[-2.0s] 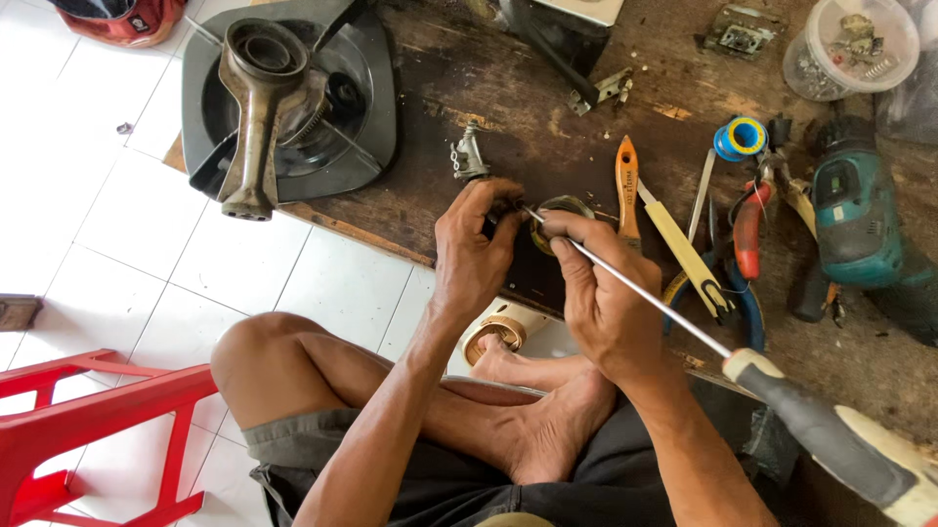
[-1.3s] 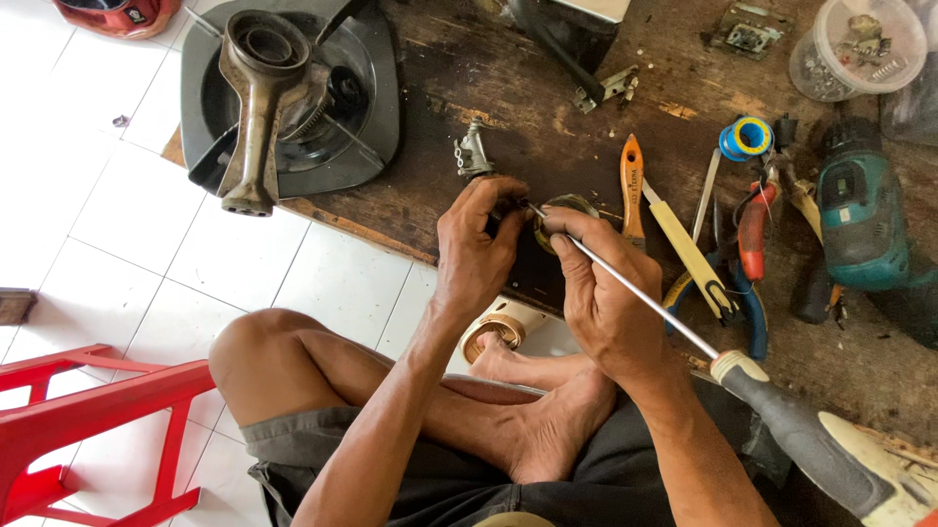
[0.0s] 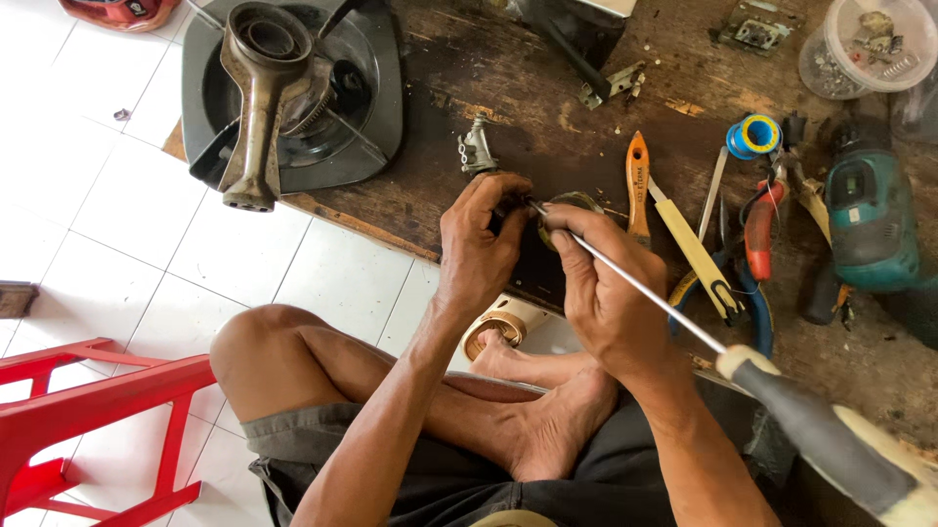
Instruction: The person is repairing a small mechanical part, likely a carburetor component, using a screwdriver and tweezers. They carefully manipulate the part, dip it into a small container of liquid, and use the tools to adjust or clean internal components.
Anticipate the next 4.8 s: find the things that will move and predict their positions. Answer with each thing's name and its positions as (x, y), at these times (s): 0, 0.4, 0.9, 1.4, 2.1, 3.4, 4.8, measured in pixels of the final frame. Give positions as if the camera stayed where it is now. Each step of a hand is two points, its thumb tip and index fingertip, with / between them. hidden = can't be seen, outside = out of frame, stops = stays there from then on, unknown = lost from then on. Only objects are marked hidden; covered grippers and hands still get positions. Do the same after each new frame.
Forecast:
long screwdriver with black and cream handle: (706, 338) (704, 336) (682, 328) (716, 325) (668, 324) (817, 303) (704, 99)
right hand: (565, 225)/(548, 218) (564, 224)/(550, 218) (554, 223)/(542, 214) (566, 223)/(554, 215) (548, 222)/(539, 213) (630, 222)/(616, 204) (854, 85)/(853, 82)

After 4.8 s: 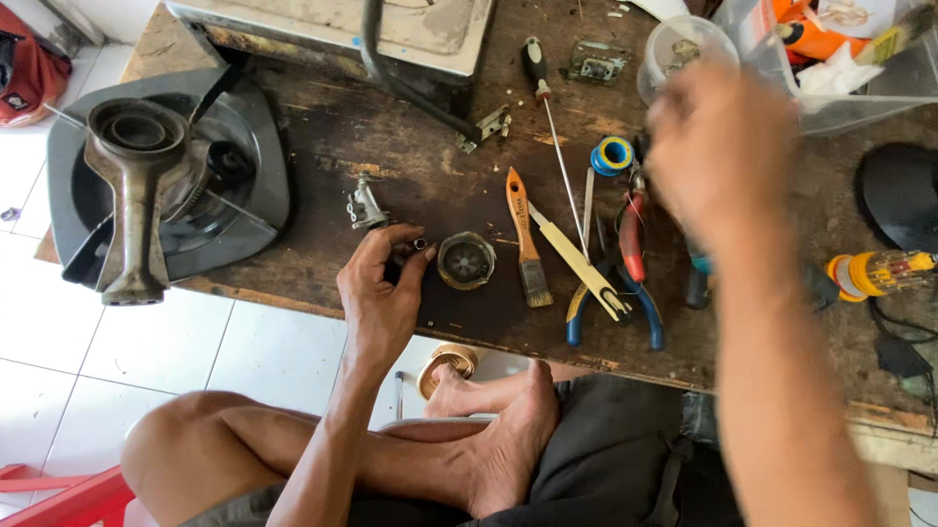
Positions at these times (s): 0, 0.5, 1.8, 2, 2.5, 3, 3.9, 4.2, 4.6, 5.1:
tiny dark ring seal: hidden hidden (650, 106) (641, 112) (617, 132) (596, 150) (559, 188) (538, 205) (530, 210) (527, 216)
left hand: (425, 250)/(422, 236) (427, 249)/(423, 235) (426, 248)/(422, 235) (427, 246)/(423, 233) (428, 244)/(420, 231) (425, 242)/(419, 229) (424, 247)/(423, 232) (422, 246)/(423, 232) (421, 242)/(407, 222) (422, 238)/(406, 219)
right hand: (663, 105)/(662, 103) (690, 84)/(707, 64) (656, 111)/(632, 116) (650, 114)/(625, 128) (597, 154)/(589, 122) (605, 154)/(584, 136) (563, 201)/(554, 178) (540, 214)/(539, 199) (532, 218)/(533, 206) (525, 223)/(528, 212)

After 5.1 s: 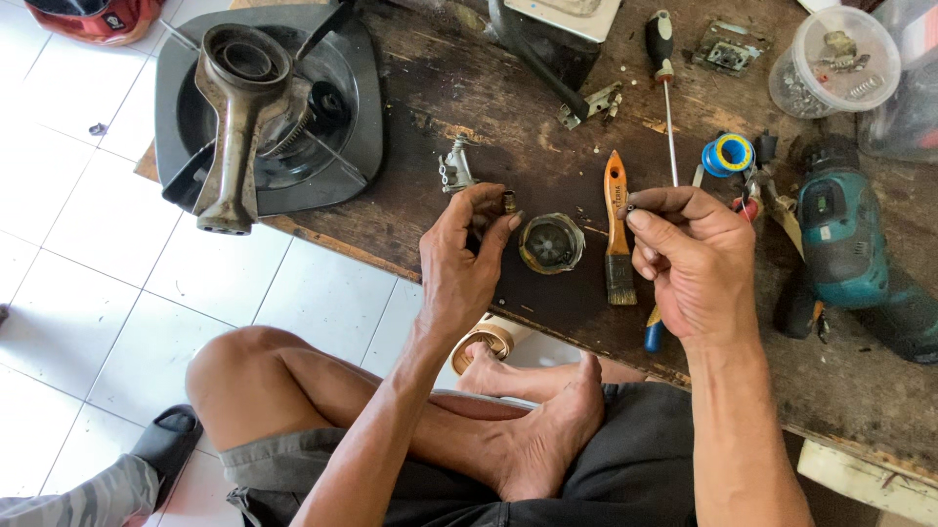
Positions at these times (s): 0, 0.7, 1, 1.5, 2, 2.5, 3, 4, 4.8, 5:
tiny dark ring seal: (630, 208) (618, 217) (583, 223) (541, 215) (544, 210) (544, 209) (529, 210) (524, 213) hidden hidden
left hand: (515, 213)/(501, 190) (514, 219)/(505, 193) (515, 218)/(510, 196) (514, 219)/(512, 196) (513, 218)/(508, 195) (510, 218)/(510, 195) (516, 220)/(518, 198) (518, 224)/(518, 208) (515, 221)/(517, 191) (510, 220)/(524, 207)
right hand: (627, 215)/(632, 203) (619, 223)/(619, 205) (588, 232)/(585, 214) (548, 209)/(540, 197) (553, 205)/(543, 192) (550, 207)/(545, 192) (537, 209)/(536, 198) (528, 214)/(527, 204) (573, 194)/(568, 175) (655, 218)/(657, 199)

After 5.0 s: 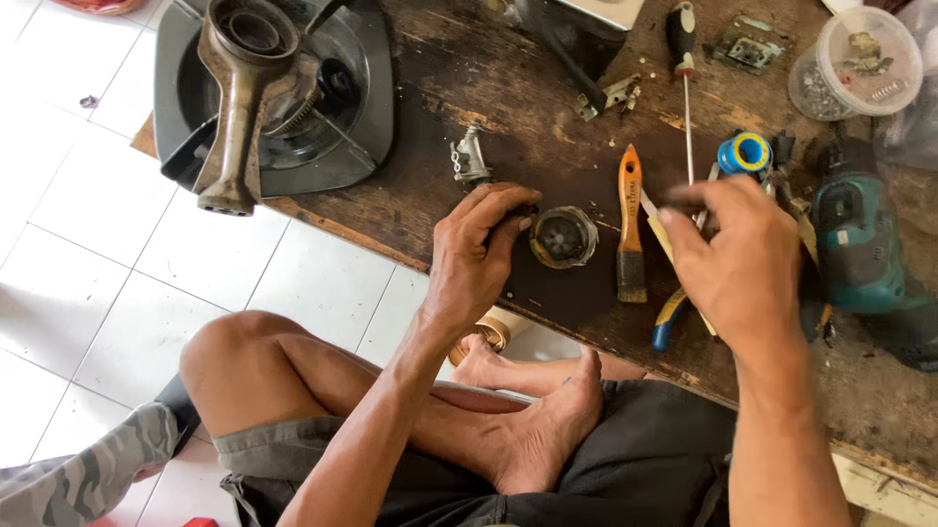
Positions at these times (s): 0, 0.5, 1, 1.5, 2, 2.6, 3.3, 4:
steel tweezers: (712, 176) (712, 176) (712, 176) (712, 176) (712, 176) (733, 186) (758, 199) (736, 254)
right hand: (668, 215)/(671, 196) (657, 252)/(662, 223) (662, 225)/(677, 196) (692, 254)/(706, 229) (754, 242)/(757, 219) (715, 202)/(728, 167) (720, 191)/(718, 187) (642, 230)/(647, 213)

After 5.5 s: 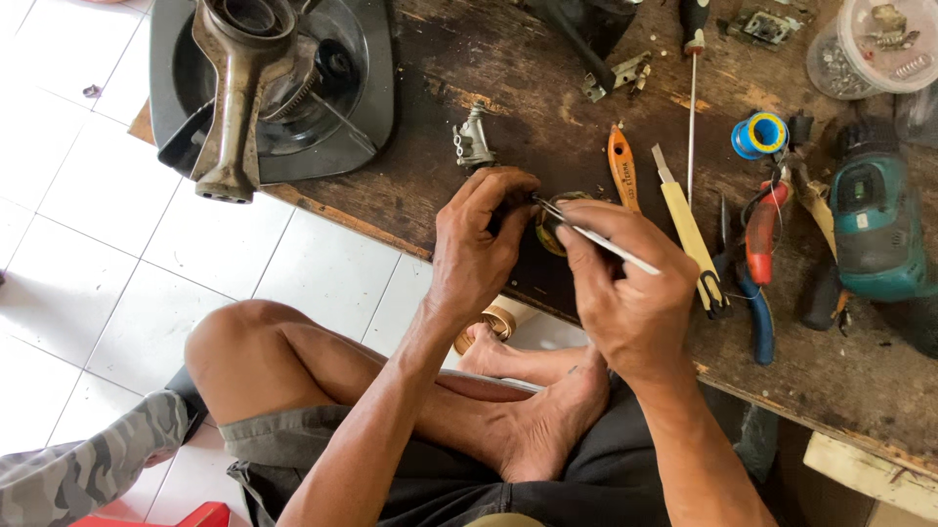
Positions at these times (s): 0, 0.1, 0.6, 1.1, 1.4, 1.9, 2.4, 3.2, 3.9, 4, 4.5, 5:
steel tweezers: (596, 237) (614, 230) (652, 199) (679, 198) (653, 255) (608, 268) (606, 244) (606, 240) (630, 234) (638, 236) (656, 224) (660, 193)
tiny dark ring seal: hidden hidden (580, 189) (565, 190) (579, 175) hidden hidden hidden hidden hidden hidden (549, 201)
right hand: (567, 225)/(566, 215) (580, 221)/(577, 208) (647, 198)/(637, 198) (647, 198)/(655, 189) (617, 234)/(616, 223) (611, 266)/(586, 248) (575, 228)/(571, 223) (576, 226)/(572, 221) (594, 222)/(595, 218) (602, 225)/(601, 227) (609, 208)/(615, 205) (607, 189)/(614, 188)

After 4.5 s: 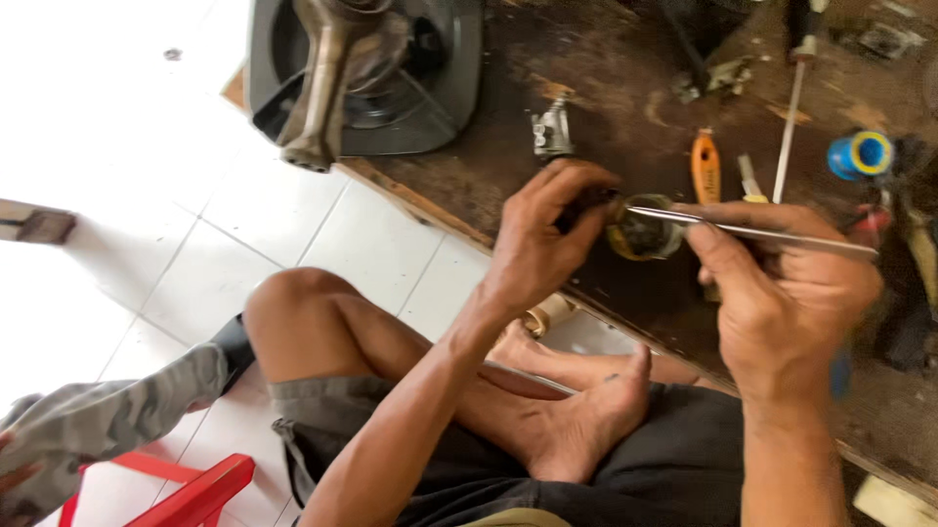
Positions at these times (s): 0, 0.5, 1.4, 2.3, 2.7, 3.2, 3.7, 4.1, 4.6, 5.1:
steel tweezers: (750, 233) (758, 200) (759, 185) (734, 180) (730, 179) (727, 179) (733, 171) (713, 181) (701, 246) (667, 246)
right hand: (696, 211)/(703, 209) (696, 191)/(704, 191) (703, 177)/(713, 176) (701, 176)/(706, 172) (689, 176)/(703, 169) (696, 172)/(703, 169) (679, 171)/(694, 166) (658, 183)/(669, 173) (663, 227)/(664, 216) (638, 219)/(639, 212)

